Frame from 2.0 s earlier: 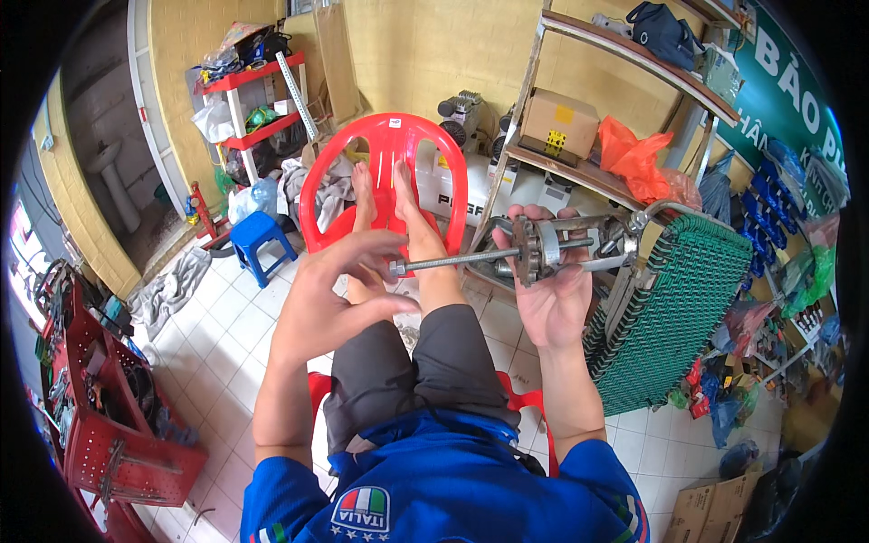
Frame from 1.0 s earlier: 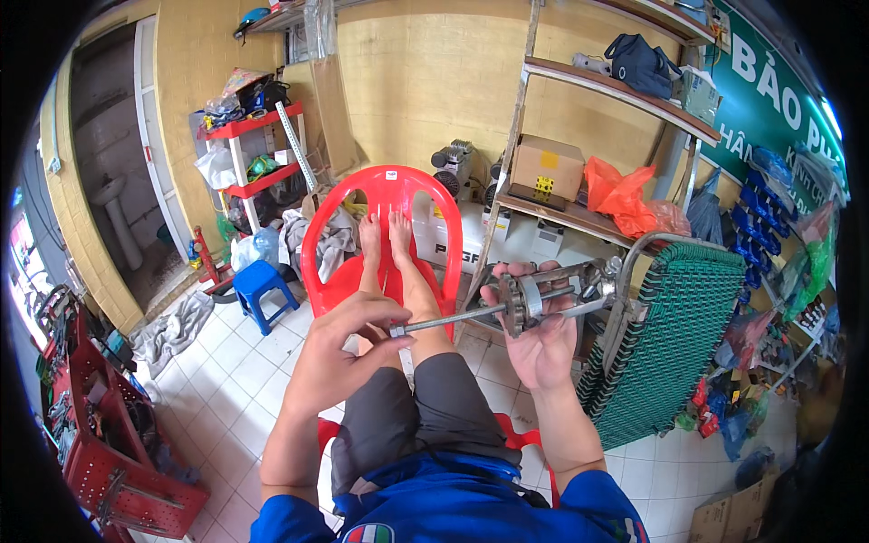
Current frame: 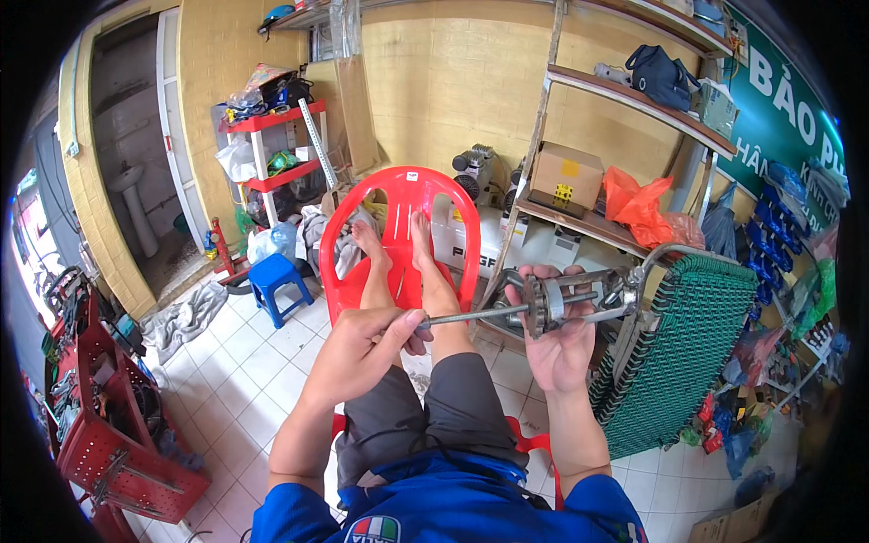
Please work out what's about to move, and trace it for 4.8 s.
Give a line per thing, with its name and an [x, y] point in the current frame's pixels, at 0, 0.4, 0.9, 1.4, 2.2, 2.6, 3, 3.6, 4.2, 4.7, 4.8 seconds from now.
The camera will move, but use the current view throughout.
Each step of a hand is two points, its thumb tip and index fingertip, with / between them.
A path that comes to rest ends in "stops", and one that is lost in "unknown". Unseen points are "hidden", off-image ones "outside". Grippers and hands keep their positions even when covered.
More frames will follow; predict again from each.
left hand: [420, 325]/[423, 328] [418, 331]/[425, 321] [419, 331]/[424, 324] [419, 333]/[422, 323] [423, 326]/[427, 322] [422, 333]/[424, 324] [419, 325]/[423, 324] [425, 331]/[428, 326] [429, 323]/[434, 309] stops

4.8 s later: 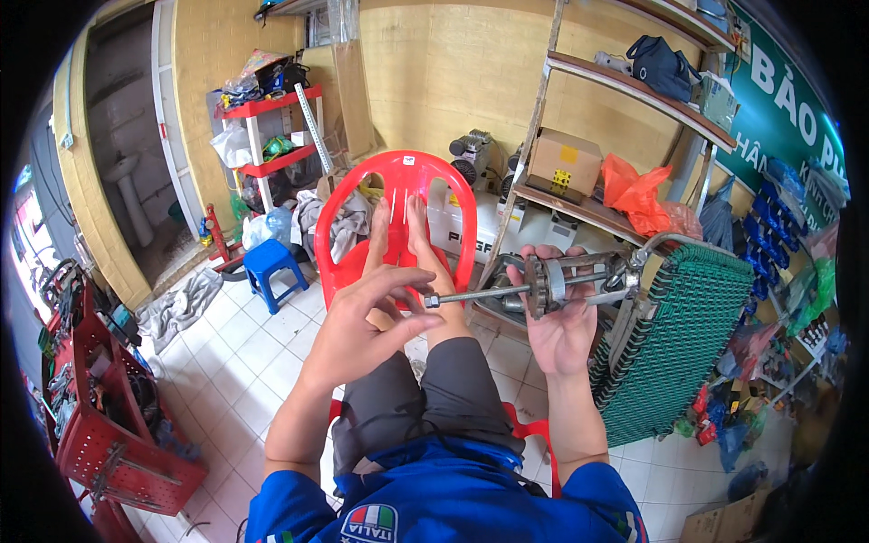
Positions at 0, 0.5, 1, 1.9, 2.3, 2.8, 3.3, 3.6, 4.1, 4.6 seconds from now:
metal gear puller with threaded rod: [550, 282] [549, 285] [552, 296] [543, 310] [548, 312] [571, 309] [591, 299] [602, 300] [593, 311] [598, 316]
left hand: [426, 295]/[429, 288] [426, 302]/[429, 279] [426, 324]/[426, 305] [425, 331]/[423, 329] [435, 335]/[433, 316] [454, 332]/[451, 310] [470, 332]/[473, 320] [486, 331]/[486, 311] [479, 337]/[483, 318] [483, 338]/[494, 326]
right hand: [580, 307]/[569, 246] [579, 311]/[569, 246] [581, 322]/[575, 251] [573, 342]/[568, 261] [579, 344]/[574, 263] [623, 354]/[611, 257] [653, 323]/[643, 244] [659, 326]/[649, 237] [656, 341]/[646, 247] [662, 360]/[646, 256]

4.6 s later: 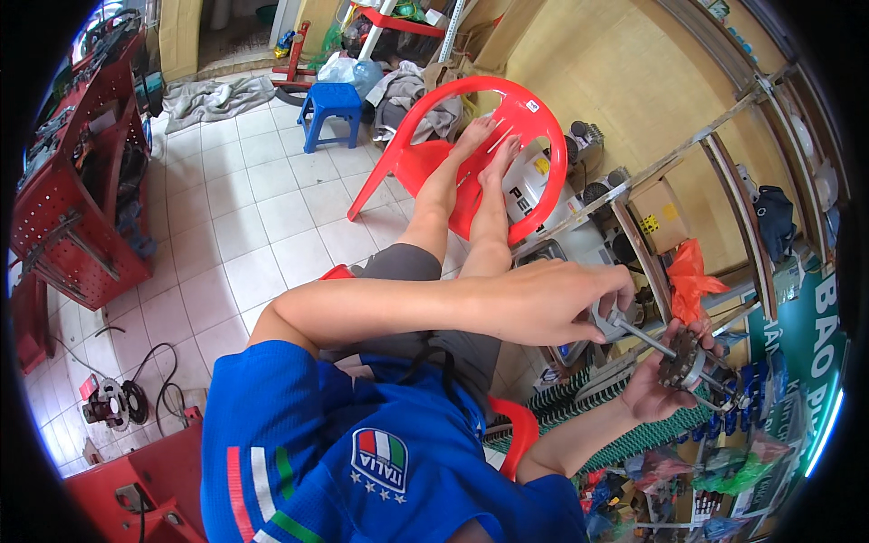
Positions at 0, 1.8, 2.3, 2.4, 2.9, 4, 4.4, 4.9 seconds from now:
metal gear puller with threaded rod: [686, 361] [685, 360] [687, 357] [689, 360] [686, 364] [681, 353] [675, 342] [667, 340]
left hand: [628, 324]/[614, 315] [617, 347]/[626, 314] [619, 327]/[602, 317] [619, 331]/[599, 323] [623, 331]/[595, 336] [610, 332]/[609, 309] [610, 301]/[589, 307] [593, 298]/[583, 303]
right hand: [688, 421]/[717, 343] [691, 422]/[717, 344] [692, 399]/[712, 340] [691, 405]/[711, 341] [687, 412]/[711, 344] [681, 396]/[706, 336] [682, 380]/[698, 321] [670, 380]/[693, 314]

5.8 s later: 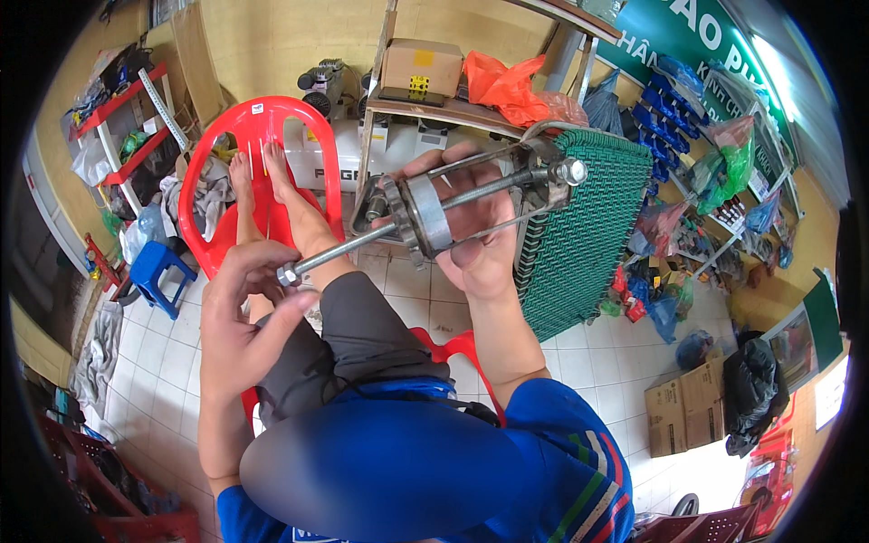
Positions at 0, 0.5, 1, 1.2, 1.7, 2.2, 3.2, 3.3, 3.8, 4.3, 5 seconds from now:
left hand: [286, 276]/[291, 264] [278, 267]/[281, 254] [274, 270]/[279, 255] [271, 277]/[295, 278] [276, 269]/[298, 288] [285, 282]/[297, 282] [298, 291]/[320, 313] [301, 297]/[319, 309] [294, 279]/[305, 280] [279, 274]/[293, 277] [297, 278]/[282, 244]
right hand: [470, 261]/[437, 146] [461, 253]/[444, 142] [460, 255]/[439, 143] [468, 259]/[431, 147] [461, 257]/[436, 148] [465, 252]/[435, 141] [479, 272]/[446, 147] [482, 277]/[448, 150] [462, 255]/[437, 146] [458, 251]/[426, 145] [456, 243]/[439, 141]

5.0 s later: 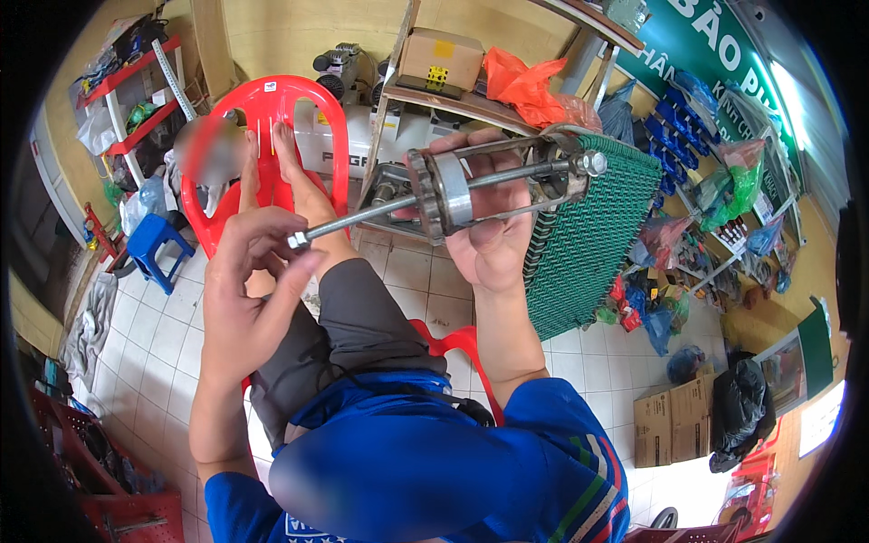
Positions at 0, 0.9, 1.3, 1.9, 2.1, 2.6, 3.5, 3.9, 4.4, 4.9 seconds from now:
metal gear puller with threaded rod: [447, 191] [459, 190] [463, 190] [471, 190] [468, 192] [500, 206] [513, 204] [509, 204] [513, 198] [509, 197]
left hand: [307, 260]/[294, 223] [315, 261]/[292, 220] [322, 269]/[294, 229] [309, 252]/[288, 227] [308, 258]/[288, 233] [364, 273]/[347, 250] [352, 260]/[323, 228] [356, 273]/[330, 241] [367, 273]/[347, 253] [342, 279]/[325, 265]
right hand: [482, 236]/[468, 130] [504, 227]/[482, 127] [514, 225]/[484, 124] [527, 223]/[497, 128] [524, 225]/[496, 129] [567, 240]/[529, 135] [592, 241]/[546, 133] [583, 240]/[538, 132] [581, 236]/[538, 132] [577, 233]/[536, 131]

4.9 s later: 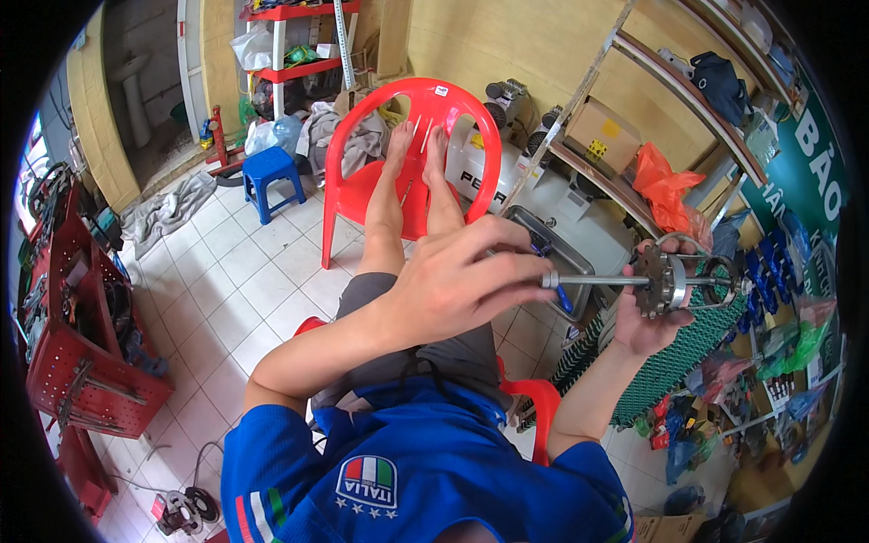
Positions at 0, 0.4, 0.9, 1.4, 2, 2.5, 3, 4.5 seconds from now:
left hand: [521, 289]/[519, 272] [517, 289]/[519, 272] [515, 291]/[522, 273] [508, 284]/[518, 267] [524, 285]/[531, 260] [518, 282]/[525, 260] [529, 282]/[531, 253] [524, 296]/[528, 260]

